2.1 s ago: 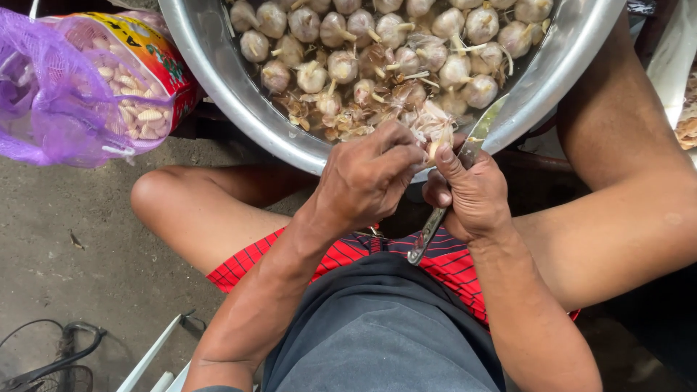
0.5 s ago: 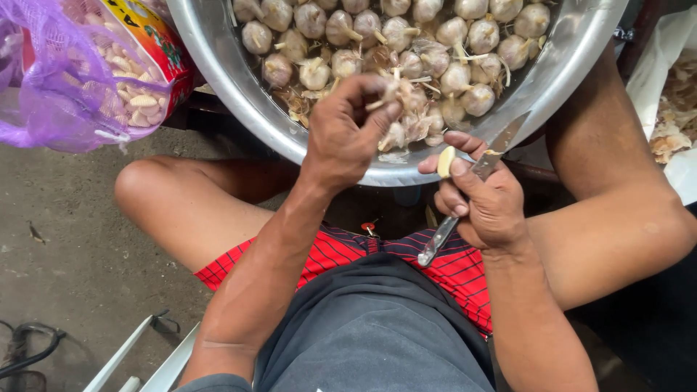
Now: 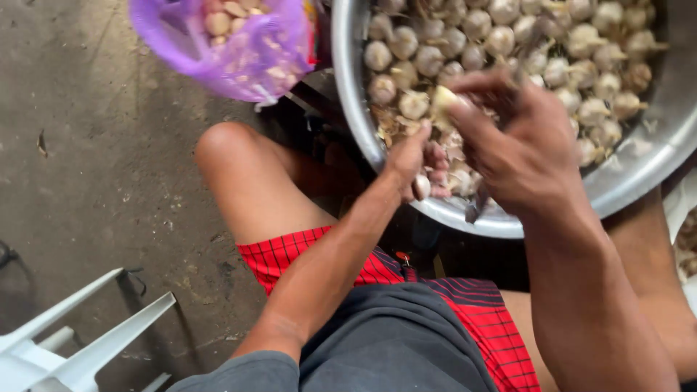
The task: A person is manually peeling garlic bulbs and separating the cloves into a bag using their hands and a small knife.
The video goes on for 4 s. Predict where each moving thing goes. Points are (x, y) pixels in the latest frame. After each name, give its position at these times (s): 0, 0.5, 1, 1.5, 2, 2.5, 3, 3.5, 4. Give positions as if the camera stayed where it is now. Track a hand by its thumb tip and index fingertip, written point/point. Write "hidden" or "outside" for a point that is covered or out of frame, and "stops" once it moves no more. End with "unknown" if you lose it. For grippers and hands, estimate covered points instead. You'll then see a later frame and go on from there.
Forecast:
small metal knife: (490, 174) (521, 198) (541, 215) (565, 222) (566, 208) (521, 225) (536, 217) (555, 207) (533, 203)
partial garlic bulb: (420, 186) (417, 150) (518, 184) (559, 195) (556, 188) (544, 178) (526, 169) (553, 188) (558, 198)
left hand: (425, 120)/(441, 156) (416, 163)/(418, 137) (520, 183)/(524, 175) (583, 184)/(557, 193) (579, 173)/(543, 176) (508, 143)/(510, 139) (531, 178)/(538, 155) (560, 192)/(560, 179) (557, 206)/(557, 196)

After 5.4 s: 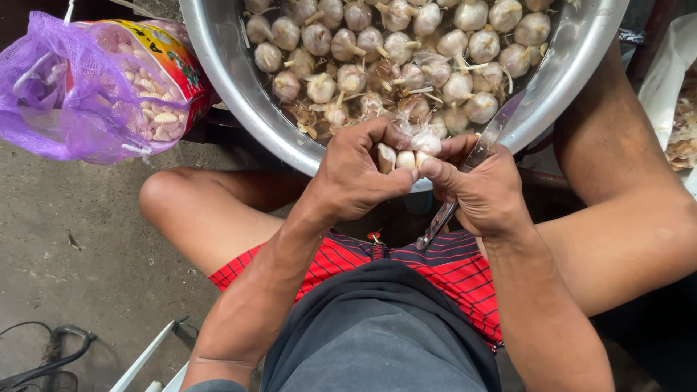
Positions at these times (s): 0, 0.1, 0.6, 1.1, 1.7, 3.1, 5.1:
small metal knife: (470, 169) (466, 169) (470, 176) (479, 173) (484, 179) (497, 177) hidden
garlic clove: hidden hidden (430, 157) (442, 146) (439, 151) (454, 150) hidden
left hand: (411, 171)/(413, 148) (406, 167)/(410, 146) (416, 141)/(420, 142) (432, 136)/(433, 141) (420, 135)/(423, 152) (439, 138)/(436, 148) (357, 145)/(361, 130)
right hand: (421, 159)/(433, 153) (419, 160)/(432, 155) (436, 155)/(433, 150) (450, 149)/(462, 127) (449, 155)/(462, 133) (468, 151)/(459, 137) unknown

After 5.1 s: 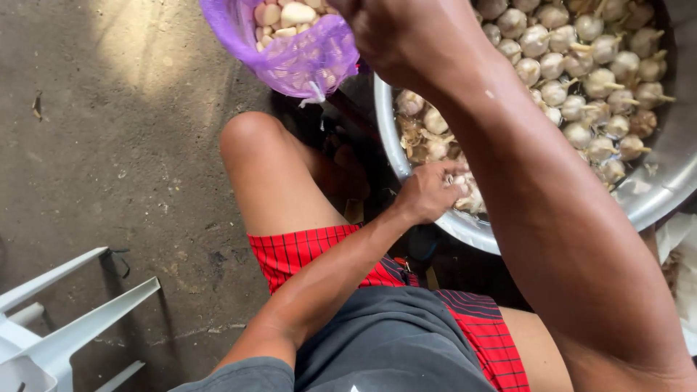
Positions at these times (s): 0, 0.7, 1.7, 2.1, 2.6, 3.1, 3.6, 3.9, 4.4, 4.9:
small metal knife: hidden (537, 260) (540, 263) (541, 263) (549, 281) (536, 305) (516, 302) (509, 291) (512, 260) (529, 167)
garlic clove: hidden (543, 229) (529, 230) (529, 228) (529, 242) (523, 257) (515, 255) (506, 243) (491, 196) (472, 138)
left hand: (465, 187)/(468, 175) (551, 232)/(564, 223) (570, 212)/(559, 205) (569, 233)/(556, 230) (560, 225)/(550, 221) (528, 267)/(521, 261) (513, 273)/(509, 267) (508, 250)/(496, 247) (518, 204)/(515, 192) (458, 163)/(466, 140)

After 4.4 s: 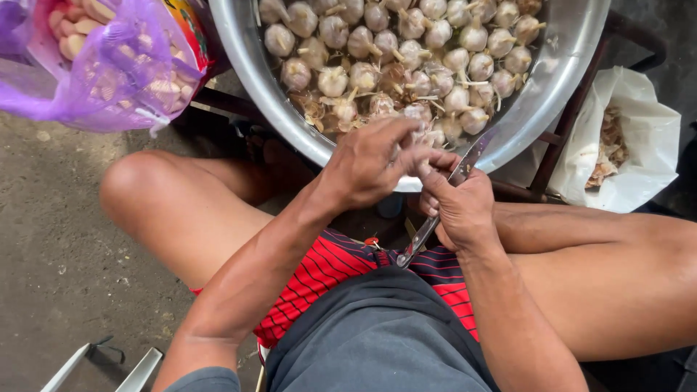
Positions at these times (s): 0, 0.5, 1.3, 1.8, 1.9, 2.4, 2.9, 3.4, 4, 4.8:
small metal knife: (446, 198) (401, 110) (408, 113) (411, 115) (430, 122) (484, 144) (507, 190) (455, 168) (448, 141) (462, 137)
garlic clove: (390, 150) (338, 103) hidden hidden hidden hidden hidden hidden hidden hidden
garlic clove: hidden hidden (353, 97) (407, 98) (421, 107) (505, 125) (493, 125) (424, 136) (395, 117) (419, 101)
left hand: (419, 146)/(415, 135) (365, 124)/(365, 97) (354, 100)/(360, 90) (406, 104)/(408, 79) (420, 115)/(422, 98) (506, 128)/(499, 122) (499, 132)/(494, 116) (429, 141)/(425, 120) (392, 104)/(393, 111) (421, 93)/(414, 87)
right hand: (422, 166)/(425, 157) (339, 112)/(344, 79) (392, 92)/(377, 93) (416, 130)/(414, 99) (435, 132)/(431, 104) (496, 153)/(480, 152) (494, 137)/(491, 153) (458, 123)/(449, 139) (403, 129)/(409, 127) (417, 134)/(423, 117)

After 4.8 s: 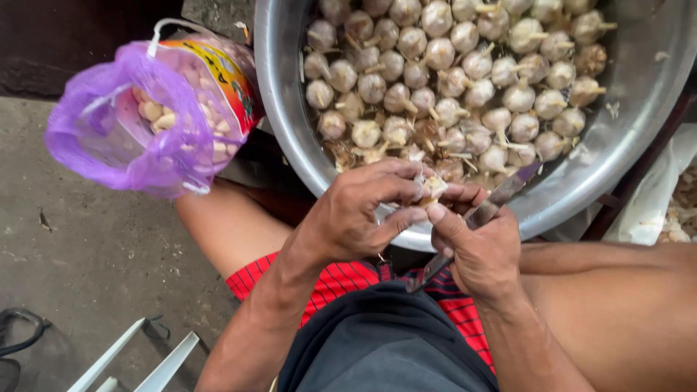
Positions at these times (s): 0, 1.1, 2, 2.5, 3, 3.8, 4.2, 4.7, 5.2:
small metal knife: (477, 220) (477, 250) (493, 246) (498, 246) (493, 245) (405, 177) (438, 204) (468, 228) (485, 231)
garlic clove: (431, 191) (438, 218) (440, 213) (444, 208) (441, 211) (348, 173) hidden hidden hidden
garlic clove: hidden hidden hidden hidden hidden hidden hidden (425, 210) (444, 212)
left hand: (423, 202)/(418, 194) (439, 225)/(441, 216) (428, 235)/(426, 204) (430, 204)/(427, 207) (428, 210)/(432, 215) (386, 196)/(387, 177) (370, 203)/(367, 182) (420, 225)/(421, 216) (446, 208)/(449, 210)
right hand: (432, 211)/(442, 192) (441, 217)/(446, 201) (443, 226)/(454, 209) (441, 221)/(459, 201) (446, 219)/(453, 200) (350, 175)/(360, 156) (161, 121)/(197, 109) (434, 206)/(436, 195) (452, 203)/(447, 198)

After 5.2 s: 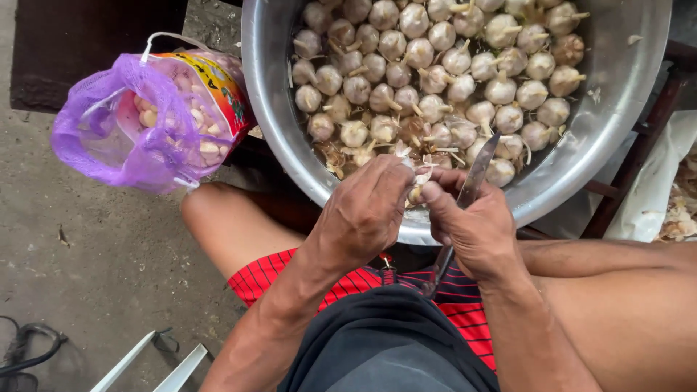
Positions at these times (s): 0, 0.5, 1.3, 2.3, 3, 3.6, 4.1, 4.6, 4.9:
small metal knife: (462, 212) (456, 217) (443, 219) (469, 210) (456, 216) (461, 207) (445, 210) (417, 195) (443, 191)
garlic clove: (416, 192) (417, 187) (404, 189) (419, 183) (417, 186) (425, 176) (416, 183) hidden hidden
left hand: (410, 182)/(415, 185) (413, 187)/(408, 175) (386, 154)/(383, 150) (412, 168)/(414, 181) (395, 169)/(401, 184) (359, 179)/(351, 177) (368, 203)/(371, 166) (306, 164)/(312, 155) (372, 148)/(377, 146)
right hand: (427, 186)/(424, 183) (428, 196)/(424, 175) (406, 190)/(412, 183) (423, 187)/(432, 176) (425, 192)/(430, 172) (427, 182)/(435, 170) (408, 184)/(419, 175) (399, 155)/(401, 160) (436, 154)/(444, 148)

